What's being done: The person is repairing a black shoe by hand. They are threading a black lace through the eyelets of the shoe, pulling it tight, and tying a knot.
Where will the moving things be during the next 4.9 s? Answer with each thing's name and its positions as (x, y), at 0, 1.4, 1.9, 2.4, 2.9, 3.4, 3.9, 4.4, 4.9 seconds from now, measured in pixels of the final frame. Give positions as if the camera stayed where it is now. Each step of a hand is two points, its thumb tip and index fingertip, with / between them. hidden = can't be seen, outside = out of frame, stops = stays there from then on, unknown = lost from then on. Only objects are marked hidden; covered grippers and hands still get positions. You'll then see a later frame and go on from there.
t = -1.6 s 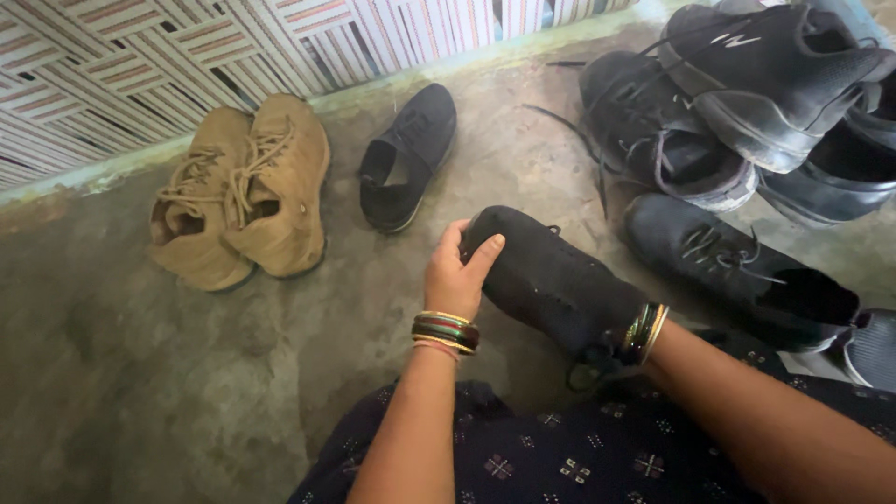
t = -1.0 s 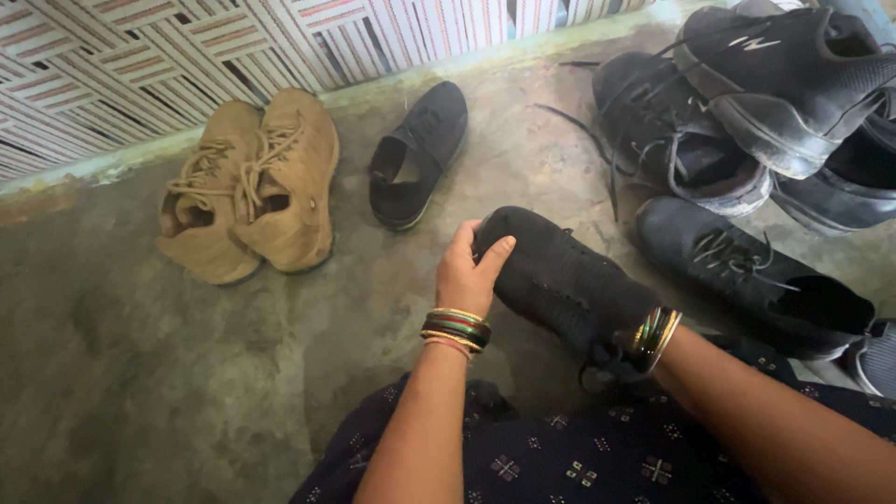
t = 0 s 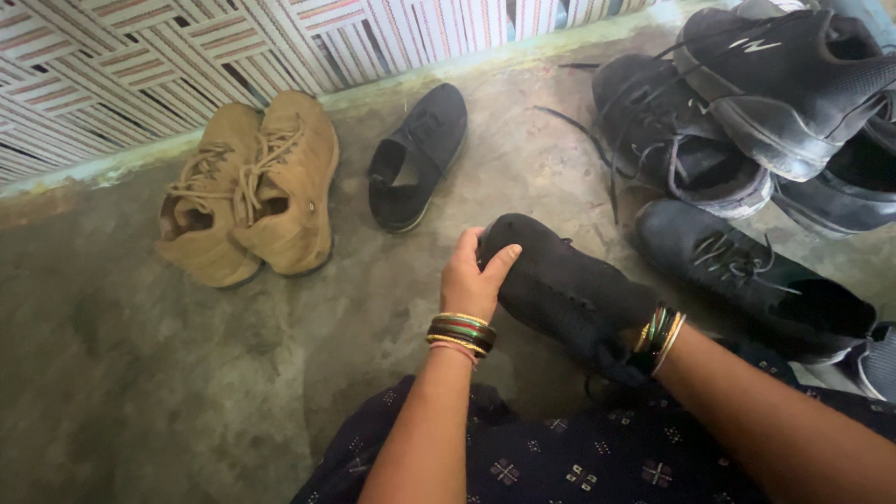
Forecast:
black fabric shoe: (570, 291) (575, 321) (566, 349) (608, 420) (607, 480) (581, 437) (563, 315) (579, 273) (577, 274)
black shoelace: (594, 381) (430, 294) (396, 300) (609, 258) (588, 310) (515, 298) (534, 281) (655, 251) (666, 234)
left hand: (516, 247)/(495, 234) (342, 250)/(345, 247) (220, 237)/(221, 232) (158, 109)/(163, 115) (346, 141)/(338, 152) (400, 123)/(393, 130) (566, 320)/(534, 300) (562, 293)/(556, 281) (569, 275)/(565, 264)
right hand: (562, 293)/(556, 291) (615, 342)/(619, 333) (550, 236)/(542, 228) (599, 71)/(564, 69) (563, 109)/(527, 83) (441, 196)/(429, 178) (541, 128)/(530, 117) (763, 38)/(776, 53) (787, 76)/(778, 67)

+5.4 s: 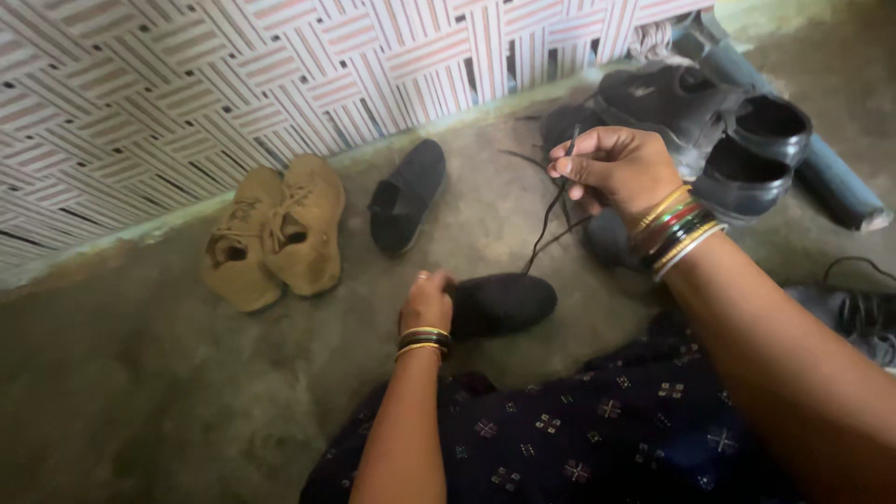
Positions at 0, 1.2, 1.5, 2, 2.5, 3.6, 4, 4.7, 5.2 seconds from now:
black fabric shoe: (486, 305) (477, 315) (475, 311) (470, 315) (473, 322) (437, 320) (432, 333) (414, 317) (402, 324)
black shoelace: (546, 224) (534, 257) (534, 255) (529, 254) (532, 259) (517, 278) (506, 288) (514, 301) (518, 293)
left hand: (441, 289)/(448, 278) (473, 318)/(471, 315) (467, 317)/(461, 321) (445, 337)/(446, 321) (453, 342)/(449, 344) (406, 331)/(404, 328) (402, 325)/(407, 315) (225, 294)/(212, 303) (347, 281)/(333, 289)
right hand: (568, 163)/(569, 162) (505, 308)/(502, 301) (508, 314)/(506, 309) (499, 316)/(501, 313) (495, 327)/(498, 323) (532, 292)/(531, 276) (520, 286)/(518, 264) (532, 259)/(538, 258) (565, 211)/(560, 216)

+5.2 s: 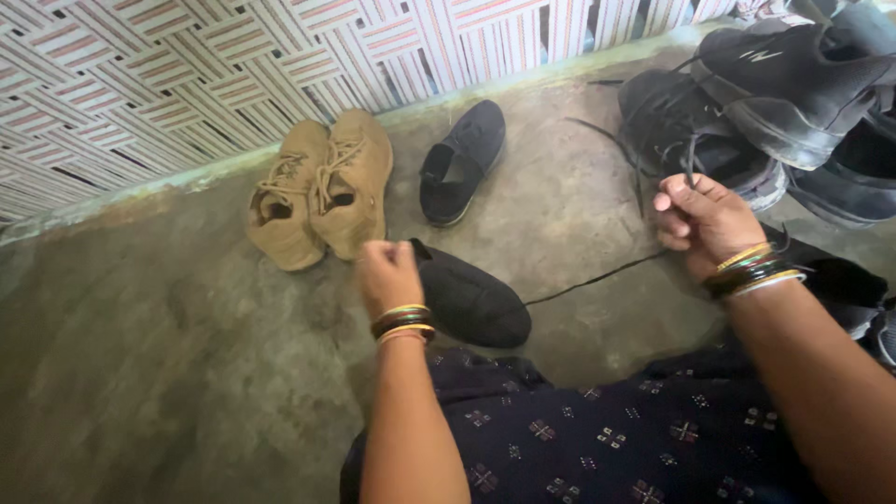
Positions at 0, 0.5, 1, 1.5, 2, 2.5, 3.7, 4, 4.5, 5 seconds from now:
black fabric shoe: (465, 298) (526, 306) (520, 305) (524, 305) (507, 301) stops
black shoelace: (602, 277) (619, 292) (556, 278) (546, 278) (547, 279) (553, 276) (554, 273) (549, 270) hidden hidden
left hand: (406, 245)/(390, 252) (506, 283)/(508, 298) (502, 279)/(509, 290) (508, 294)/(518, 289) (471, 317)/(462, 308) (473, 310)/(475, 312) (474, 315)/(477, 320) (475, 314)/(480, 320) (481, 314)/(488, 321) (484, 311)/(491, 319)
right hand: (675, 184)/(668, 190) (606, 249)/(597, 258) (564, 282)/(556, 277) (553, 280)/(552, 274) (554, 281)/(552, 274) (559, 277)/(558, 270) (563, 274)/(560, 272) (558, 272)/(555, 265) (529, 262)/(530, 260) (535, 261)/(528, 235)

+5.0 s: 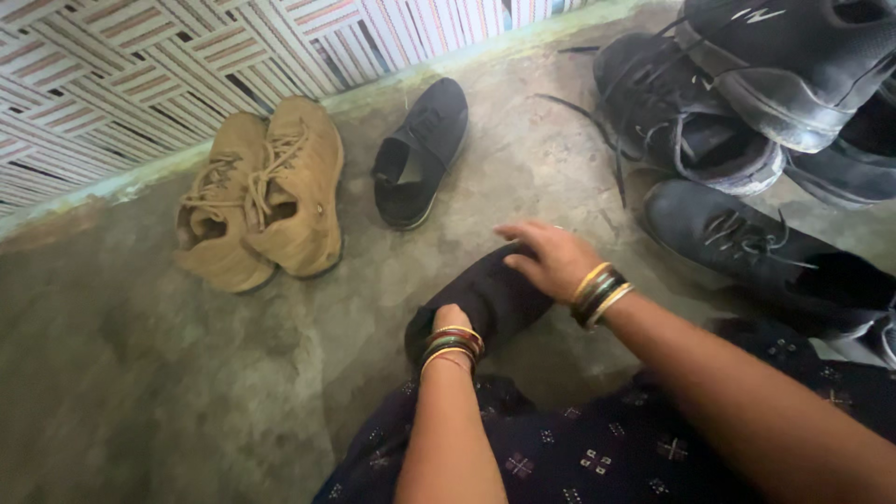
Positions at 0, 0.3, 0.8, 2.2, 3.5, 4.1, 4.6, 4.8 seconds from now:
black fabric shoe: (486, 301) (482, 297) (479, 302) (505, 276) (516, 291) (539, 285) (529, 256) (517, 270)
black shoelace: hidden hidden (332, 308) hidden (585, 301) (618, 311) (599, 271) (611, 260)
left hand: (461, 304)/(469, 312) (447, 292)/(450, 299) (253, 340)/(250, 335) (503, 320)/(488, 280) (465, 301)/(465, 311) (514, 299)/(508, 268) (533, 272)/(529, 267) (545, 276)/(539, 278)
right hand: (511, 264)/(501, 233) (530, 320)/(518, 232) (551, 330)/(523, 244) (563, 262)/(560, 238) (676, 239)/(667, 247) (682, 227)/(669, 221) (551, 290)/(560, 292) (564, 282)/(570, 286)

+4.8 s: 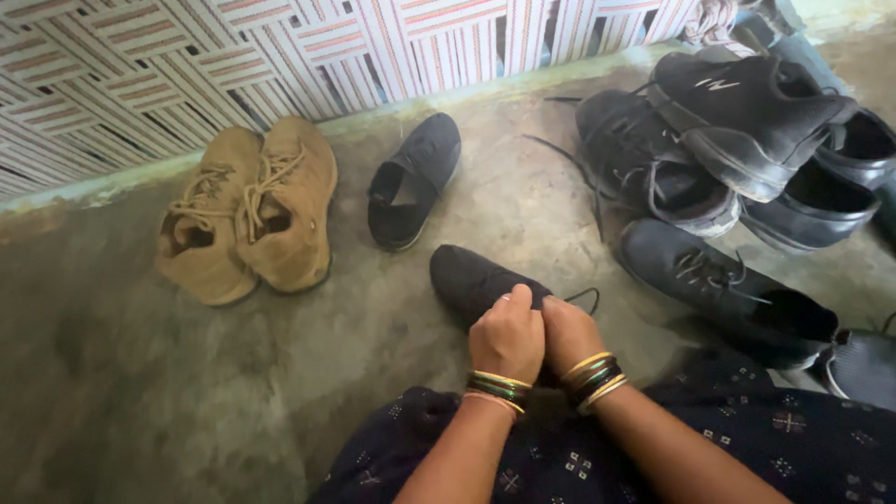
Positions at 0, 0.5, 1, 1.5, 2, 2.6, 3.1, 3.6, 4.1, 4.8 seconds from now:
black fabric shoe: (501, 301) (525, 302) (514, 301) (515, 299) (517, 296) (517, 297) (506, 301) (508, 313) (506, 302) (512, 320)
black shoelace: (585, 297) (532, 275) (524, 274) (521, 272) (521, 270) (516, 266) (472, 271) (386, 323) (462, 313) (566, 300)
left hand: (531, 306)/(526, 307) (486, 283)/(483, 277) (497, 289)/(446, 245) (491, 290)/(446, 251) (492, 286)/(444, 241) (518, 279)/(513, 274) (434, 231)/(439, 235) (219, 300)/(220, 299) (538, 326)/(518, 296) (502, 318)/(494, 312)
right hand: (541, 315)/(547, 319) (540, 306)/(527, 292) (552, 307)/(541, 299) (544, 308)/(532, 296) (544, 308)/(533, 290) (540, 314)/(531, 294) (523, 332)/(524, 320) (553, 340)/(544, 329) (529, 337)/(532, 340) (598, 287)/(591, 281)

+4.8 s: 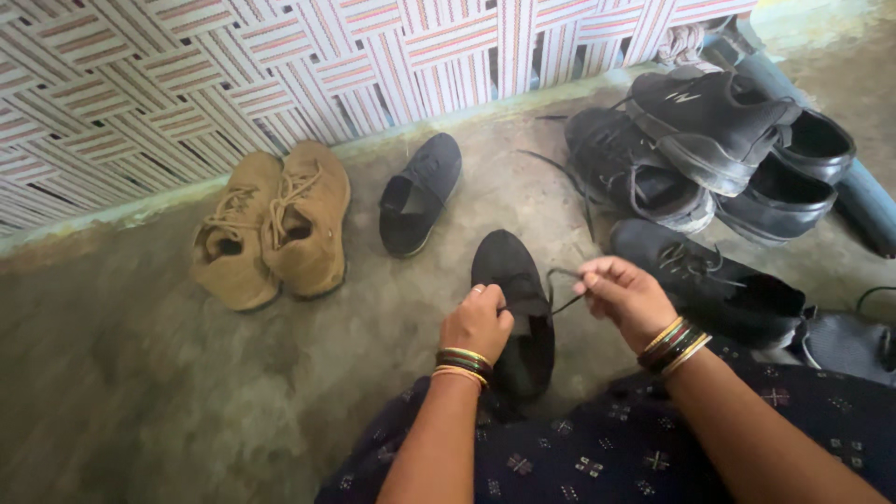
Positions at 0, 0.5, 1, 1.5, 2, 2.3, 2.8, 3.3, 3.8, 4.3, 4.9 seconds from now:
black fabric shoe: (514, 311) (515, 308) (514, 306) (508, 312) (519, 305) (518, 313) (515, 332) stops
black shoelace: (563, 291) (591, 297) (535, 319) hidden hidden hidden hidden hidden hidden hidden hidden
left hand: (505, 309)/(497, 304) (511, 310)/(509, 302) (522, 298)/(513, 301) (563, 324)/(548, 327) (551, 326)/(536, 330) (478, 258)/(458, 246) (459, 281)/(448, 285) (457, 282)/(446, 287) (458, 288)/(446, 293) stops
right hand: (591, 277)/(584, 272) (657, 234)/(656, 228) (536, 328)/(536, 326) (542, 315)/(538, 316) (539, 311)/(527, 310) (532, 312)/(516, 309) (534, 321)/(523, 319) (530, 324)/(522, 323) (534, 322)/(524, 325) (535, 318)/(526, 315) (533, 318)/(524, 317)

